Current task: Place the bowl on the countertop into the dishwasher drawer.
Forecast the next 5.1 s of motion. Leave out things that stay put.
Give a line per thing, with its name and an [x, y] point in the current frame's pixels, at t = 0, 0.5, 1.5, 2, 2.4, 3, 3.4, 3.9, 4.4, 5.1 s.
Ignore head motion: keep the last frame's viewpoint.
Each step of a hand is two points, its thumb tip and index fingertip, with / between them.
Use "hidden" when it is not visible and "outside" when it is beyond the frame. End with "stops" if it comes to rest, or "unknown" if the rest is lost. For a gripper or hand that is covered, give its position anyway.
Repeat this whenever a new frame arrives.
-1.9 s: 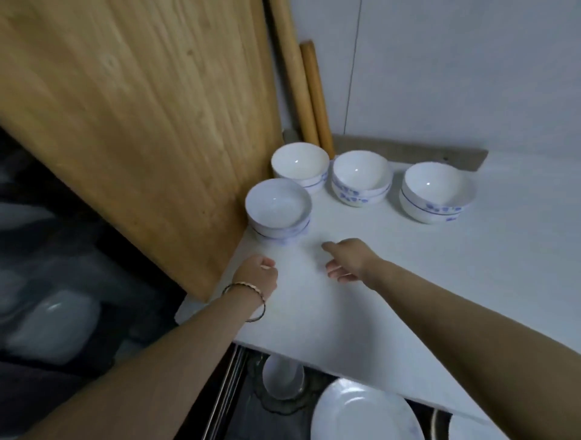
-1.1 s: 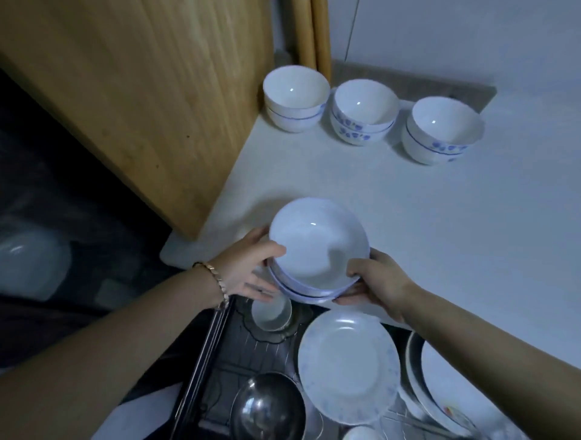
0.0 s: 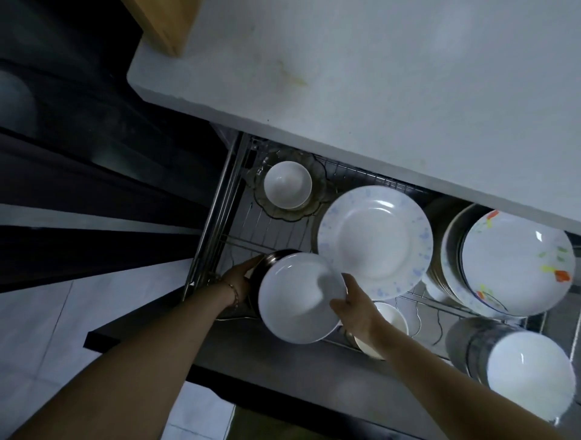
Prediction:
stack of white blue-rimmed bowls: outside outside outside outside outside [526, 26] outside [483, 373] [465, 372] [473, 364]
small cream bowl: [383, 328] [383, 328] [383, 328] [383, 328] [383, 328] [383, 328] [383, 328] [386, 335] [362, 324] [369, 327]
left hand: [273, 277]/[270, 268] [259, 274]/[260, 261] [318, 145]/[328, 149] unknown
right hand: [333, 301]/[331, 277] [324, 300]/[321, 271] [386, 202]/[372, 196] outside outside [575, 94]/[514, 83] outside [496, 329]/[466, 306] [466, 318]/[431, 301] [474, 315]/[443, 299]

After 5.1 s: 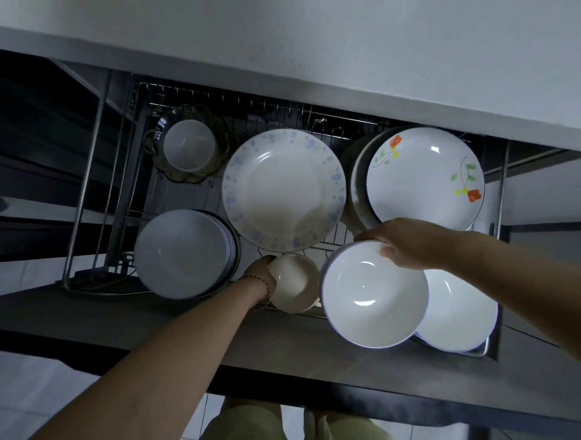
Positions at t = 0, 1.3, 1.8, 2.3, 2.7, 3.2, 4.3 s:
stack of white blue-rimmed bowls: [375, 294] [355, 289] stops
stack of white bowls with blue flowers: outside outside outside outside outside [445, 137] [354, 284]
small cream bowl: [293, 283] [282, 281] stops
left hand: [273, 271]/[275, 255] [294, 221]/[298, 217] outside outside outside [331, 166]/[361, 114] [326, 277]/[317, 261]
right hand: [379, 245]/[352, 236] [353, 220]/[336, 213] outside outside outside [537, 167]/[520, 98] [388, 282]/[391, 264]

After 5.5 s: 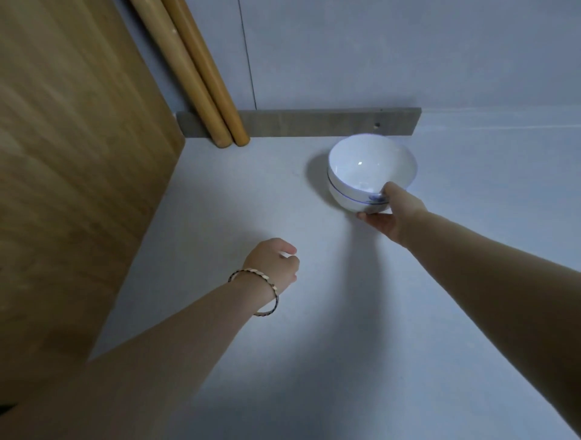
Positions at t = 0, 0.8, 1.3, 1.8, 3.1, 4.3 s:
stack of white bowls with blue flowers: [370, 172] outside outside outside outside hidden
left hand: [290, 258]/[297, 253] outside outside outside outside outside/[329, 426]
right hand: [379, 196]/[377, 199] outside outside outside outside outside

